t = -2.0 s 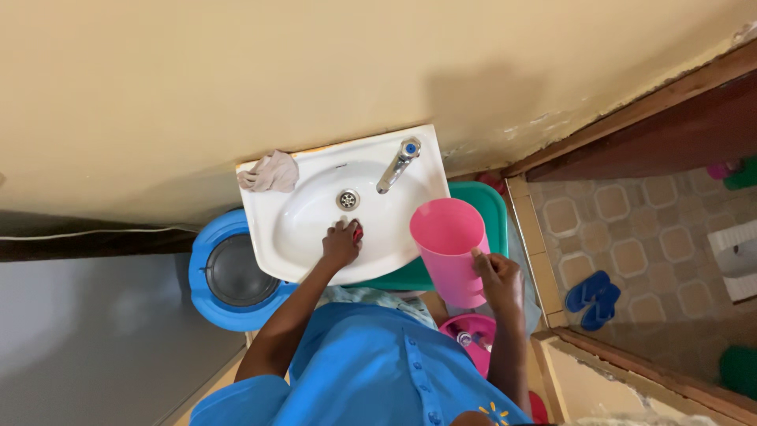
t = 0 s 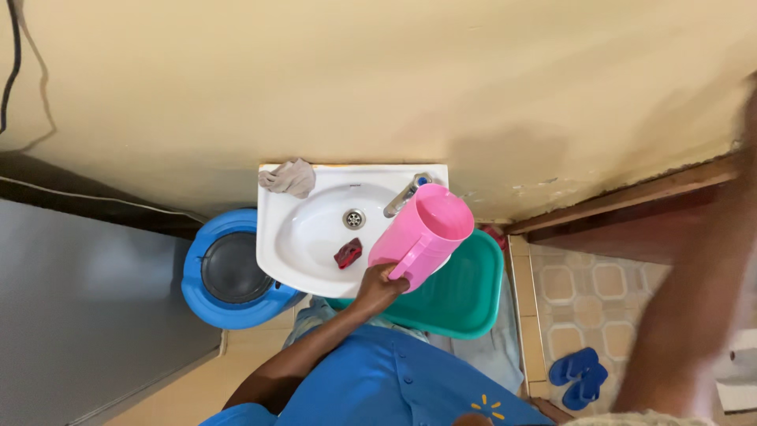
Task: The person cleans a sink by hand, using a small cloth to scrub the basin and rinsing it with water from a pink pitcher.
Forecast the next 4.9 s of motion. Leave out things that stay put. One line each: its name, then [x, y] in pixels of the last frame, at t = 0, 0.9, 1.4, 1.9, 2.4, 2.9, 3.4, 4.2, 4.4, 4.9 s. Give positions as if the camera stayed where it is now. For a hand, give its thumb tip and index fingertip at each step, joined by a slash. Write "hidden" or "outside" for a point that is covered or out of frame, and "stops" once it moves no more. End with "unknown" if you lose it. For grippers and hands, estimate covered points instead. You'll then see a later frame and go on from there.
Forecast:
pink plastic pitcher: [420, 238] [475, 243] [483, 269] [456, 288] [438, 293] [438, 293] [436, 295] [419, 294] stops
small red scrubbing cloth: [348, 253] [348, 253] [395, 249] hidden hidden hidden [382, 239] [371, 243] [380, 253] [344, 255]
left hand: [406, 281]/[409, 272] [450, 306]/[460, 291] [394, 250]/[394, 248] [349, 226]/[350, 216] [347, 237]/[352, 230] [375, 218]/[376, 207] [381, 250]/[387, 246] [379, 250]/[383, 242] [383, 264]/[386, 260] [345, 259]/[348, 258]
right hand: [694, 110]/[678, 121] [529, 266]/[499, 272] [532, 278]/[518, 302] [501, 286]/[495, 313] [478, 292]/[474, 317] [479, 294]/[472, 320] [472, 295]/[467, 323] [446, 288]/[448, 312] stops

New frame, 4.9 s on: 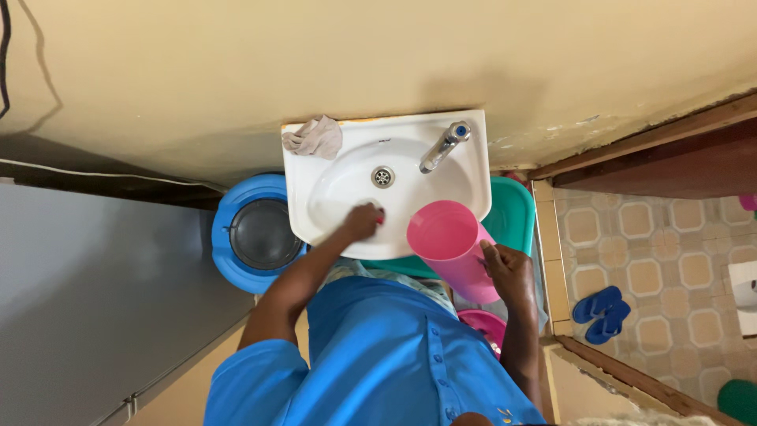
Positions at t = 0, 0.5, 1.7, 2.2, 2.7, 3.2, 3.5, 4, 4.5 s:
pink plastic pitcher: [454, 250] [449, 250] [465, 252] [469, 253] [470, 256] [472, 256] stops
small red scrubbing cloth: [378, 218] hidden [404, 230] [411, 217] [414, 202] [408, 194] [425, 216] [429, 202] hidden
left hand: [376, 222]/[379, 221] [338, 219]/[338, 219] [400, 238]/[403, 235] [409, 223]/[412, 222] [414, 213]/[417, 213] [404, 204]/[407, 201] [421, 223]/[422, 220] [423, 208]/[425, 206] [363, 175]/[358, 173]
right hand: [485, 242]/[486, 267] [480, 243]/[483, 269] [502, 248]/[501, 274] [510, 252]/[504, 276] [510, 254]/[506, 280] [510, 257]/[508, 285] stops

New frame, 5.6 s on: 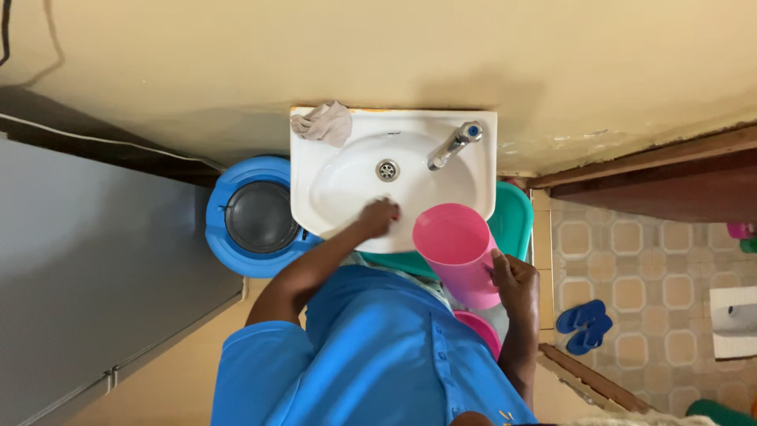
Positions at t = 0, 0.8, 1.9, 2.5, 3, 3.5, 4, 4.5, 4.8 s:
pink plastic pitcher: [458, 254] [452, 253] [457, 255] [464, 254] [480, 246] [504, 256] [510, 255] stops
small red scrubbing cloth: [394, 214] hidden [387, 193] [391, 198] [394, 203] [435, 218] [443, 197] [435, 185] [431, 178]
left hand: [389, 218]/[395, 214] [364, 190]/[366, 185] [391, 205]/[394, 202] [379, 192]/[382, 184] [393, 208]/[402, 207] [430, 224]/[437, 219] [439, 204]/[443, 202] [424, 173]/[429, 168] [429, 185]/[432, 180]
right hand: [497, 250]/[493, 276] [485, 249]/[485, 275] [486, 248]/[488, 274] [498, 247]/[499, 276] [518, 244]/[513, 270] [545, 260]/[536, 285] [554, 267]/[538, 289] stops

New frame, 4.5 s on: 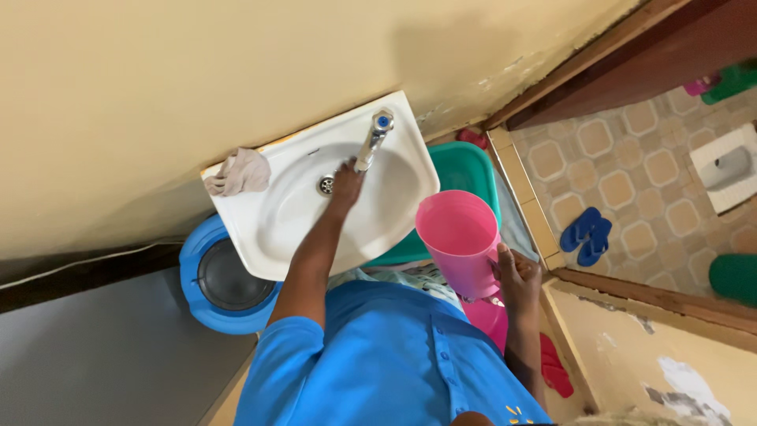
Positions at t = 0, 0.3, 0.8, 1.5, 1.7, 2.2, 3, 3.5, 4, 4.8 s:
pink plastic pitcher: [460, 243] [459, 242] [449, 236] [412, 237] [407, 243] [407, 241] [409, 243] [403, 246] [394, 251] [387, 268]
small red scrubbing cloth: [378, 182] [371, 176] [306, 176] [327, 212] [330, 210] [337, 204] hidden hidden [354, 220] [347, 216]
left hand: [363, 175]/[365, 168] [373, 185]/[373, 178] [309, 179]/[305, 168] [328, 214]/[328, 213] [290, 200]/[287, 196] [339, 213]/[338, 203] [335, 204]/[326, 177] [305, 200]/[302, 195] [352, 224]/[353, 219] [345, 224]/[346, 212]
right hand: [503, 243]/[497, 270] [503, 242]/[496, 270] [493, 235]/[486, 263] [453, 231]/[452, 256] [446, 234]/[446, 259] [446, 233]/[445, 257] [447, 236]/[450, 263] [441, 235]/[444, 264] [428, 239]/[436, 265] [408, 253]/[419, 273]

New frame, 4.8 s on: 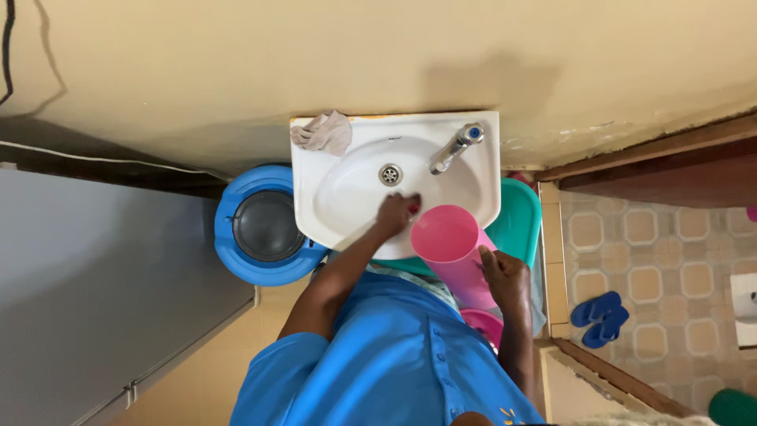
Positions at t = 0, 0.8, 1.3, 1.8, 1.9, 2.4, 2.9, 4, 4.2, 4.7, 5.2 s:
pink plastic pitcher: [455, 254] [454, 254] [455, 250] [458, 248] [459, 246] [457, 245] [449, 242] [465, 242] [470, 237] [483, 240] [489, 237]
small red scrubbing cloth: [413, 205] [412, 205] hidden hidden hidden [412, 215] [321, 181] hidden hidden [435, 164] hidden
left hand: [408, 211]/[414, 201] [410, 216]/[411, 211] [362, 174]/[362, 160] [385, 175]/[386, 169] [369, 163]/[368, 158] [410, 224]/[414, 218] [339, 185]/[334, 182] [370, 184]/[368, 172] [370, 162]/[367, 153] [433, 174]/[438, 167] [416, 166]/[422, 153]
right hand: [483, 247]/[484, 271] [481, 246]/[482, 271] [489, 244]/[488, 271] [495, 244]/[493, 271] [496, 243]/[494, 271] [492, 238]/[491, 266] [485, 239]/[484, 266] [487, 240]/[490, 262] [500, 238]/[498, 259] [522, 246]/[512, 272] [528, 243]/[517, 270]

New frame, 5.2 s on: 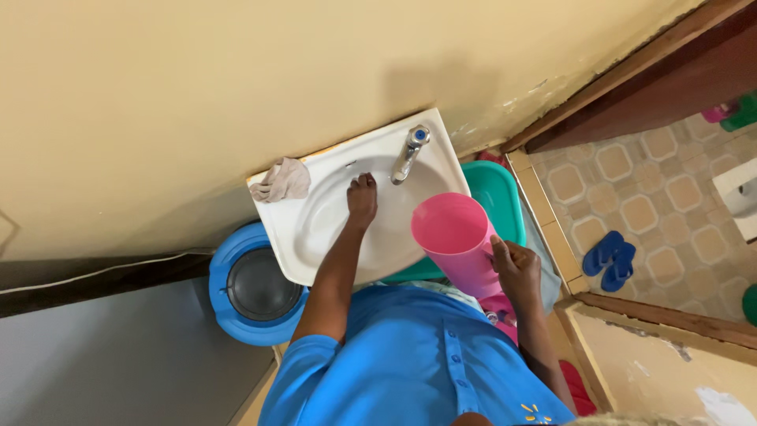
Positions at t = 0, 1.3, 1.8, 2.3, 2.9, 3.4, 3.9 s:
pink plastic pitcher: [458, 244] [458, 256] [458, 258] [451, 257] [444, 257] [438, 259] [434, 261]
small red scrubbing cloth: hidden [384, 207] [389, 210] [375, 211] [378, 228] [333, 235] hidden
left hand: [371, 190]/[371, 176] [385, 219]/[383, 206] [391, 222]/[393, 215] [380, 217]/[379, 217] [380, 229]/[379, 228] [339, 242]/[341, 243] [330, 249]/[328, 243]
right hand: [495, 237]/[497, 264] [479, 243]/[488, 263] [478, 245]/[489, 266] [472, 245]/[481, 264] [465, 245]/[476, 265] [462, 245]/[471, 264] [458, 245]/[468, 266]

